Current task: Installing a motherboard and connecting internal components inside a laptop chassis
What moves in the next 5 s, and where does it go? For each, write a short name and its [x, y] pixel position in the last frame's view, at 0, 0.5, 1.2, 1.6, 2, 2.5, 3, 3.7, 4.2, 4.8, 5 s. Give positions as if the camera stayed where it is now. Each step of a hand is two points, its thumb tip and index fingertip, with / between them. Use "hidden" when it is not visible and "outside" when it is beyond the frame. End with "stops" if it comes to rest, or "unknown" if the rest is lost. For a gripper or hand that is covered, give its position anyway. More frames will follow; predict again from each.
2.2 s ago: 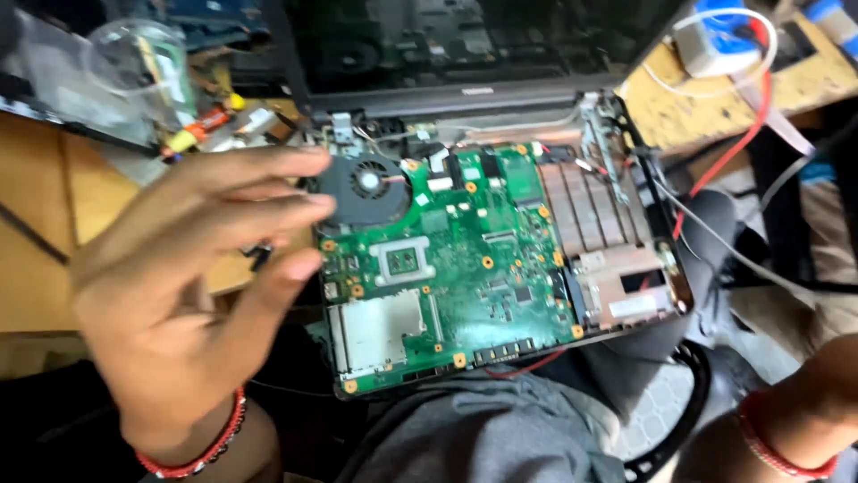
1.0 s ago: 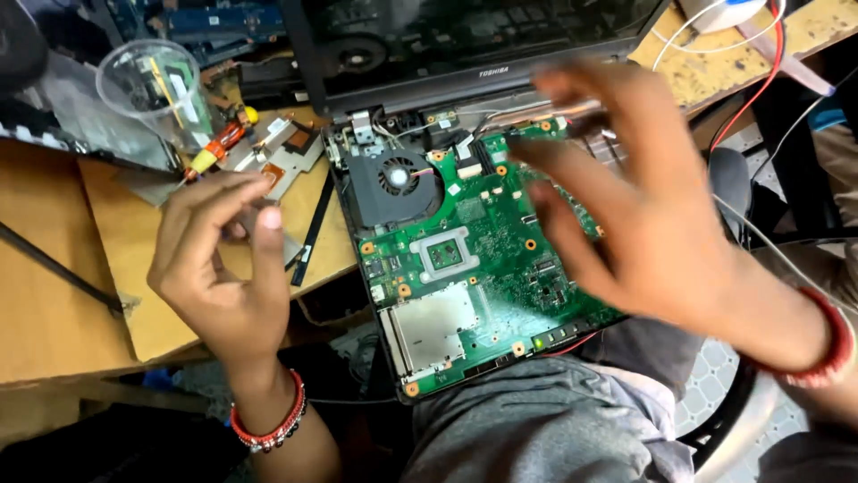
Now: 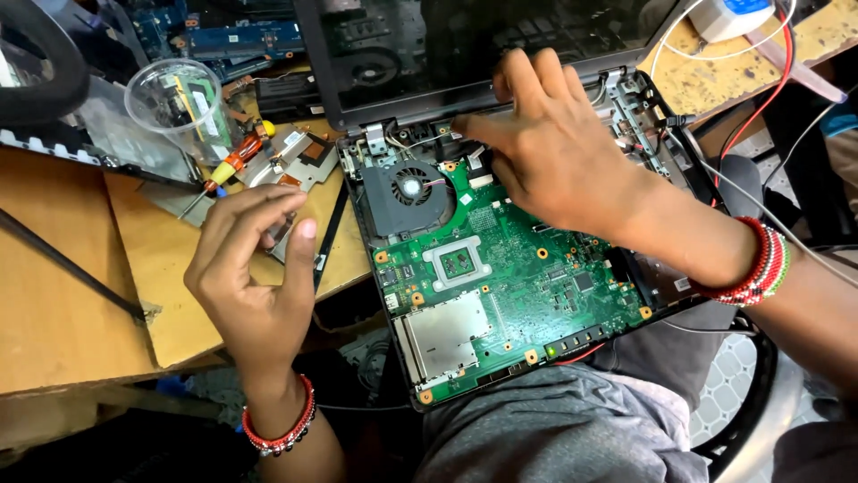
left hand: [303, 213]/[305, 200] [304, 213]/[304, 199] [336, 245]/[338, 208] [368, 239]/[372, 216] [374, 240]/[373, 215] stops
right hand: [496, 153]/[453, 120] [529, 158]/[487, 109] outside outside outside outside outside outside outside stops

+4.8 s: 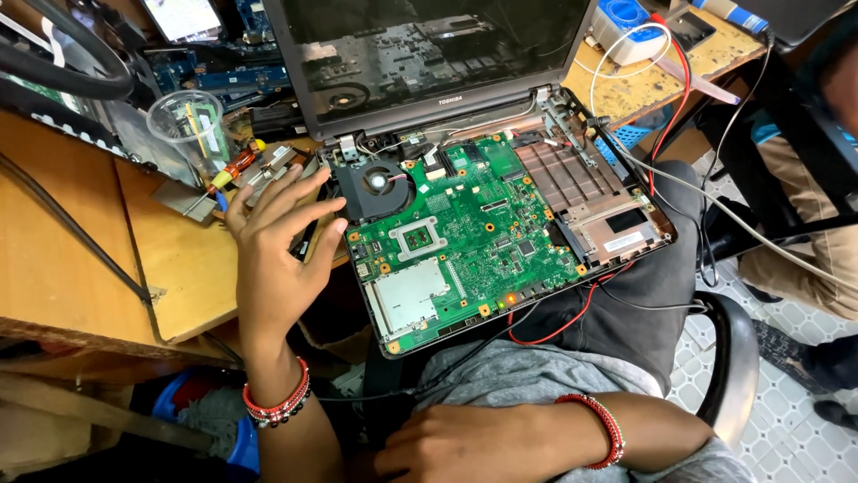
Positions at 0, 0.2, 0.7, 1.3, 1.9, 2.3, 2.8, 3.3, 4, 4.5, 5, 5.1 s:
left hand: [346, 221]/[345, 207] [345, 221]/[346, 207] [346, 222]/[346, 207] [345, 221]/[346, 206] [345, 221]/[346, 206] [345, 219]/[346, 207] [339, 221]/[344, 209] [336, 216]/[340, 201] [328, 198]/[325, 183] unknown
right hand: outside outside outside outside outside/[414, 479] outside/[432, 475] [541, 443]/[516, 420] [594, 330]/[592, 315] [581, 315]/[570, 305] [582, 317]/[570, 304] [579, 321]/[565, 305] [576, 323]/[559, 310]

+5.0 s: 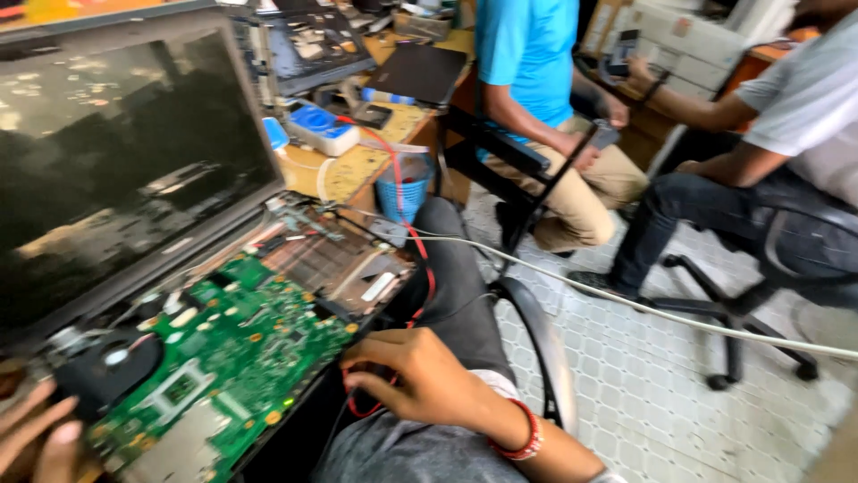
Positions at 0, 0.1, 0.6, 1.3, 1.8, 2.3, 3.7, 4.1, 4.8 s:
left hand: [57, 454]/[75, 403] [82, 414]/[82, 398] [67, 428]/[73, 409] stops

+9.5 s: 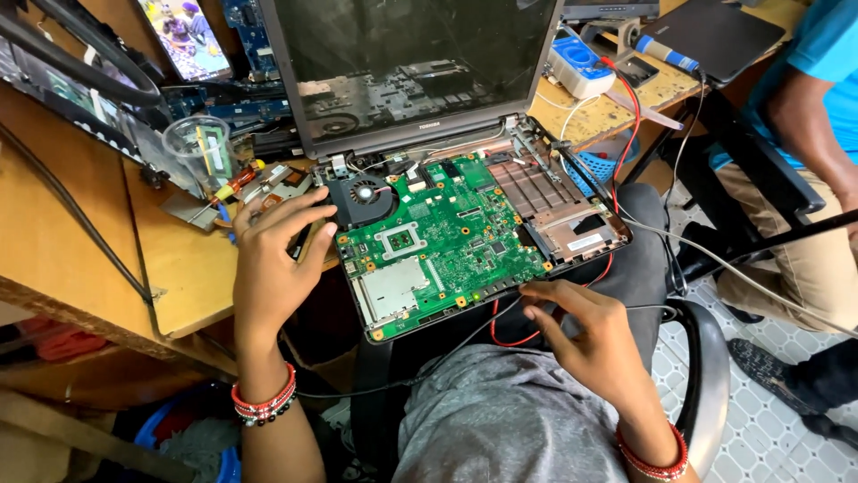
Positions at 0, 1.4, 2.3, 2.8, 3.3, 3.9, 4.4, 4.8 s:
left hand: [332, 225]/[335, 213] [333, 226]/[339, 214] [334, 226]/[339, 213] [333, 226]/[339, 213] [333, 226]/[339, 213] [370, 198]/[404, 167] [363, 190]/[398, 165] [355, 185]/[386, 157]

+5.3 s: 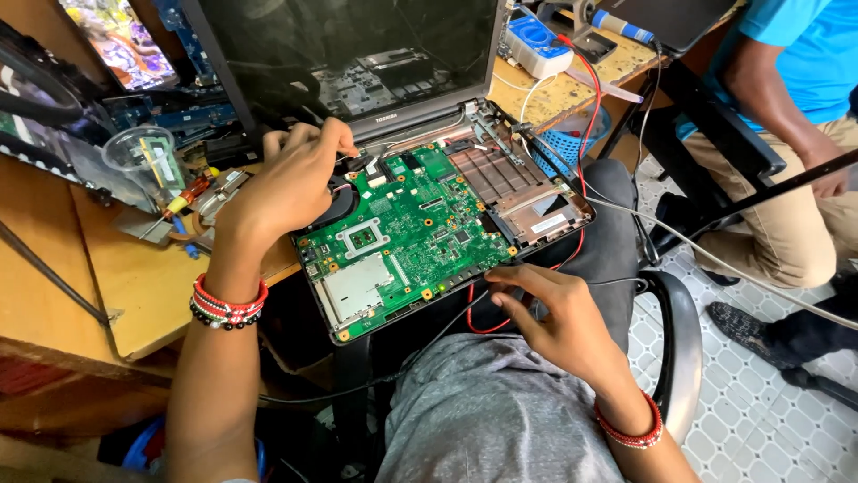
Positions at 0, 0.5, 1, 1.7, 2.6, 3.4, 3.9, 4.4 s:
left hand: [308, 192]/[336, 159] [307, 190]/[337, 162] [308, 182]/[340, 152] [313, 185]/[343, 157] [312, 179]/[344, 149] [301, 136]/[324, 112] [243, 213]/[256, 212] [282, 234]/[283, 216]

